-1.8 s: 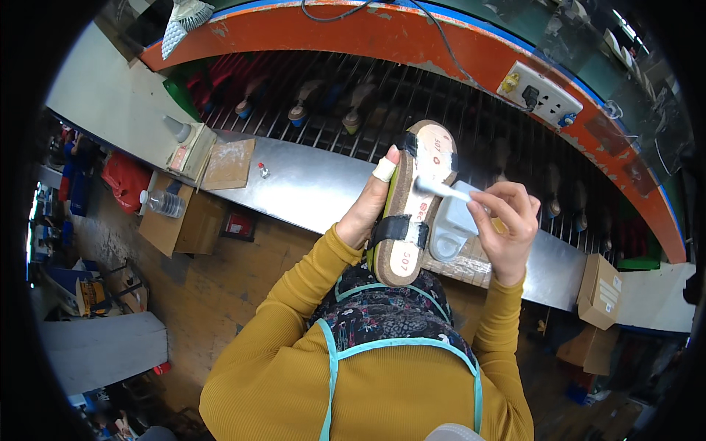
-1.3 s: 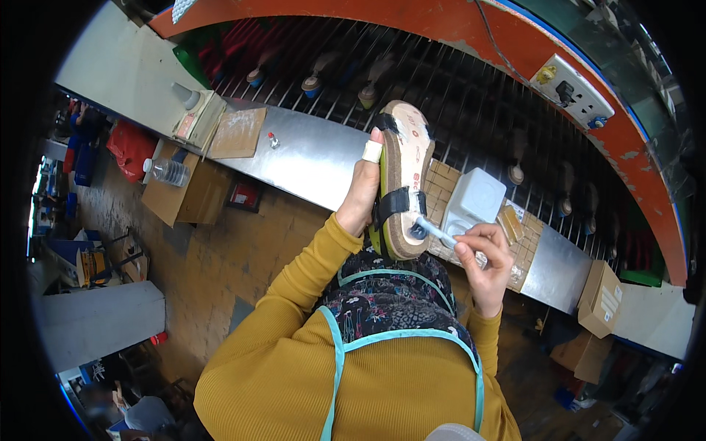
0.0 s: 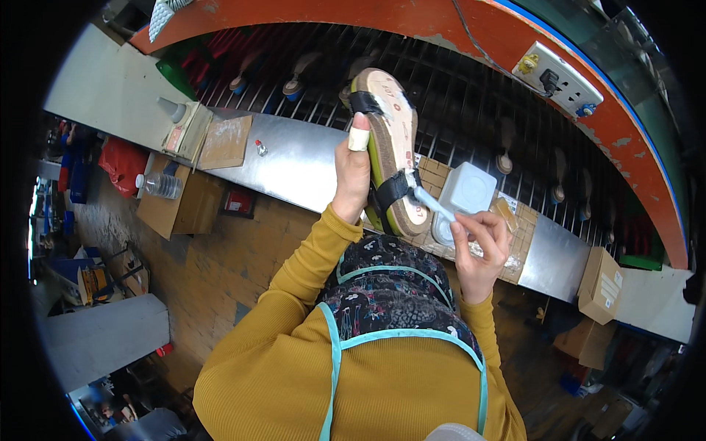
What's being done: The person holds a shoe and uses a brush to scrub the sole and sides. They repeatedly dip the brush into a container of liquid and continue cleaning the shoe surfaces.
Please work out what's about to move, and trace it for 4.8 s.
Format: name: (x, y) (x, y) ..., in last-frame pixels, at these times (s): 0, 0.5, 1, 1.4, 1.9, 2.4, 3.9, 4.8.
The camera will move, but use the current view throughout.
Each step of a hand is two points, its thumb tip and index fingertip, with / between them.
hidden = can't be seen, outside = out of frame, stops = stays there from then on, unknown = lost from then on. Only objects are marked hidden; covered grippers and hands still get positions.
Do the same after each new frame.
black-strap sandal on green last: (388, 152) (379, 152) (379, 157) (395, 166) (396, 168) (409, 174) (391, 182) (441, 120)
small pale blue brush: (440, 209) (433, 224) (431, 235) (430, 217) (416, 237) (425, 228) (439, 160) (474, 139)
left hand: (355, 119)/(387, 121) (352, 123)/(381, 128) (349, 101)/(393, 109) (375, 104)/(411, 120) (383, 111)/(415, 123) (388, 115)/(422, 132) (357, 143)/(394, 150) (310, 153)/(332, 154)
right hand: (452, 228)/(459, 218) (445, 232)/(453, 222) (443, 240)/(454, 229) (437, 233)/(447, 219) (430, 244)/(438, 233) (436, 240)/(445, 227) (448, 177)/(455, 172) (439, 128)/(458, 140)

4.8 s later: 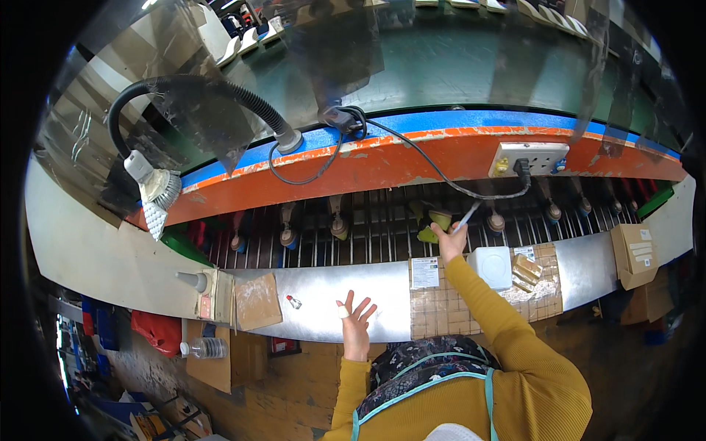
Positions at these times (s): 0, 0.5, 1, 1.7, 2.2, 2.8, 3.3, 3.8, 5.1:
black-strap sandal on blue last: (495, 219) (488, 224) (480, 229) (394, 323) (376, 341) (470, 316) (479, 326) (476, 324) (466, 318)
small pale blue brush: (467, 217) hidden hidden (499, 313) (496, 315) (530, 314) (509, 304) (517, 269) (511, 327)
left hand: (336, 302)/(354, 290) (324, 301)/(339, 293) (404, 273)/(423, 272) (381, 366)/(370, 292) (416, 378)/(322, 317) (485, 314)/(461, 297) (489, 325)/(478, 322) (484, 322)/(475, 319) (483, 316)/(463, 305)
right hand: (433, 225)/(454, 225) (480, 223)/(487, 207) (495, 210)/(497, 214) (505, 316)/(507, 315) (503, 316)/(504, 317) (530, 319)/(542, 311) (515, 312)/(520, 302) (518, 278)/(527, 266) (517, 328)/(519, 319)

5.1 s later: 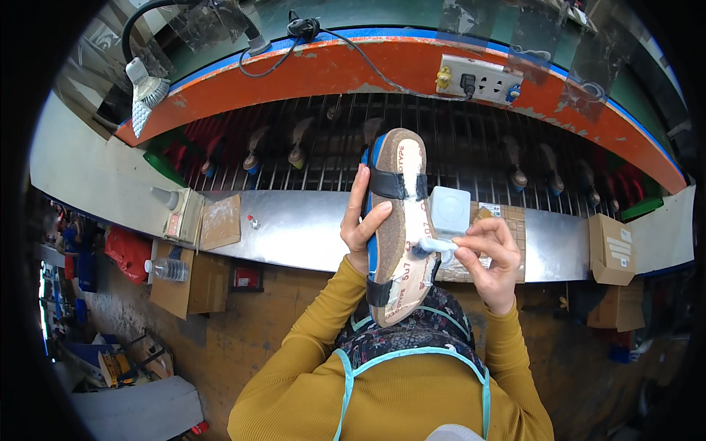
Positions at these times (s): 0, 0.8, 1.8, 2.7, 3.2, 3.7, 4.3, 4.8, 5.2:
black-strap sandal on blue last: (397, 227) (392, 233) (392, 210) (386, 216) (383, 210) (382, 203) (387, 196) (379, 204) (368, 215)
small pale blue brush: (447, 246) (434, 222) (431, 255) (433, 252) (430, 237) (434, 236) (423, 251) (407, 245) (407, 258)
left hand: (418, 230)/(389, 201) (405, 228)/(388, 213) (401, 203)/(383, 183) (392, 208)/(379, 183) (387, 201)/(375, 177) (384, 195)/(371, 168) (387, 189)/(369, 159) (399, 206)/(367, 167) (391, 213)/(367, 176)
right hand: (454, 249)/(456, 238) (439, 231)/(444, 217) (438, 261)/(445, 249) (440, 262)/(441, 252) (438, 244)/(440, 232) (443, 243)/(445, 233) (431, 252)/(439, 237) (417, 253)/(423, 237) (413, 267)/(420, 251)

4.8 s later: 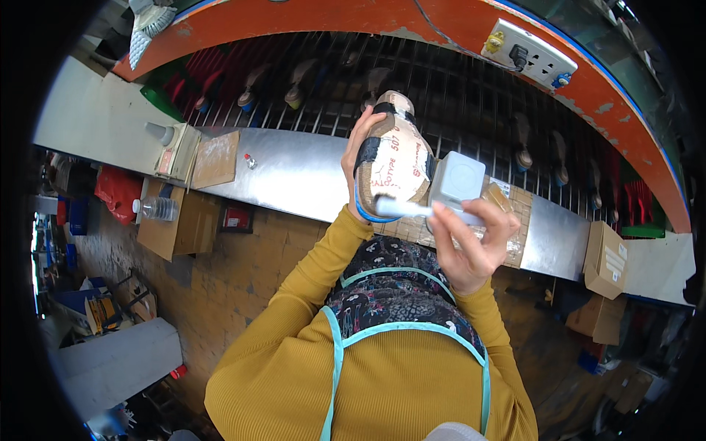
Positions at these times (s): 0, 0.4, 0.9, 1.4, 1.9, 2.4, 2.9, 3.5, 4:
black-strap sandal on blue last: (392, 160) (379, 169) (377, 186) (374, 180) (384, 181) (310, 185) (323, 200) (412, 199) (401, 200)
small pale blue brush: (419, 211) (417, 226) (411, 240) (422, 227) (403, 260) (455, 228) (454, 241) (448, 197) (443, 161)
left hand: (413, 165)/(386, 118) (405, 172)/(385, 128) (404, 188)/(393, 136) (414, 189)/(390, 131) (405, 179)/(388, 136) (246, 185)/(314, 135) (276, 174)/(345, 162) (394, 191)/(408, 183) (396, 204)/(395, 186)
right hand: (427, 221)/(439, 206) (421, 236)/(433, 221) (411, 245)/(421, 233) (422, 239)/(436, 227) (416, 254)/(422, 243) (462, 233)/(464, 232) (458, 239)/(455, 243) (454, 206)/(461, 195) (446, 174)/(454, 163)

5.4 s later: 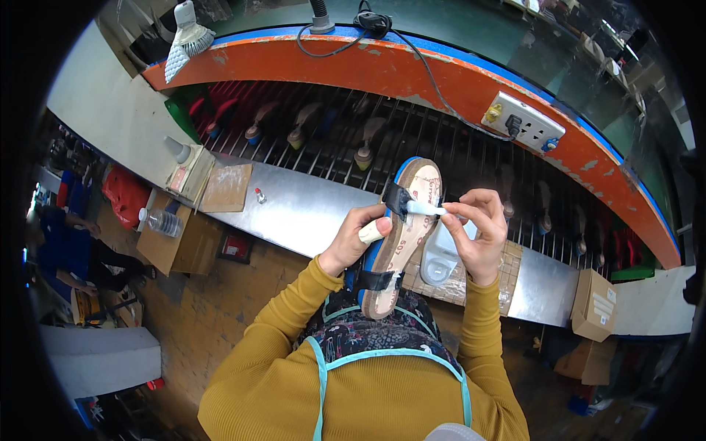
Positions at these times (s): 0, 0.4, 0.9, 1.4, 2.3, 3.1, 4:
black-strap sandal on blue last: (397, 237) (389, 244) (375, 246) (364, 235) (369, 217) (366, 212) (364, 205)
small pale blue brush: (435, 211) (435, 200) (405, 214) (397, 207) (395, 230) (409, 254) (403, 248)
left hand: (387, 220)/(398, 225) (370, 204)/(404, 212) (357, 208)/(388, 214) (352, 211)/(372, 213) (344, 183)/(374, 180) (338, 176)/(372, 173) (340, 180)/(365, 182)
right hand: (440, 217)/(447, 206) (439, 212)/(445, 202) (413, 227)/(420, 217) (404, 220)/(411, 210) (402, 238)/(407, 226) (412, 259)/(416, 250) (408, 256)/(412, 246)

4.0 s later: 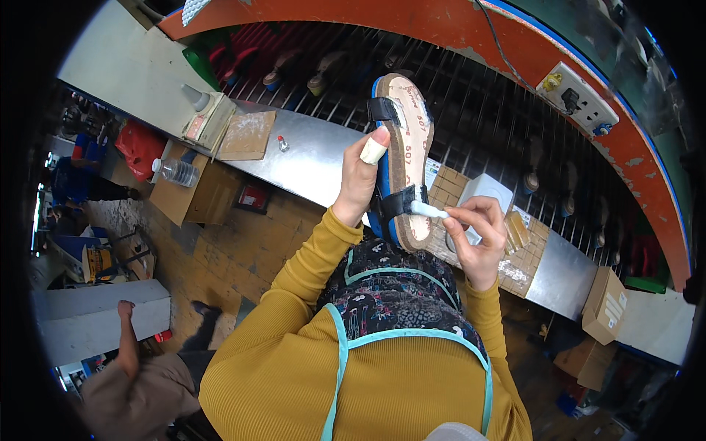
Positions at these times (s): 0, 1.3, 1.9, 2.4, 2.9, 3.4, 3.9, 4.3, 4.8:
black-strap sandal on blue last: (402, 161) (394, 145) (410, 155) (395, 166) (397, 175) (399, 173) (397, 160) (413, 176) (413, 187)
small pale blue brush: (439, 213) (443, 222) (437, 234) (417, 251) (420, 231) (426, 228) (415, 242) (436, 200) (456, 173)
left hand: (379, 130)/(404, 136) (370, 118)/(391, 117) (383, 103)/(422, 109) (360, 114)/(410, 116) (363, 120)/(413, 123) (363, 119)/(411, 122) (363, 113)/(408, 115) (383, 137)/(420, 144) (408, 151)/(421, 168)
right hand: (443, 221)/(449, 211) (449, 231)/(459, 220) (444, 241)/(454, 232) (423, 251)/(431, 241) (421, 238)/(430, 228) (428, 238)/(438, 227) (422, 249)/(430, 240) (442, 214)/(453, 204) (460, 184)/(465, 179)

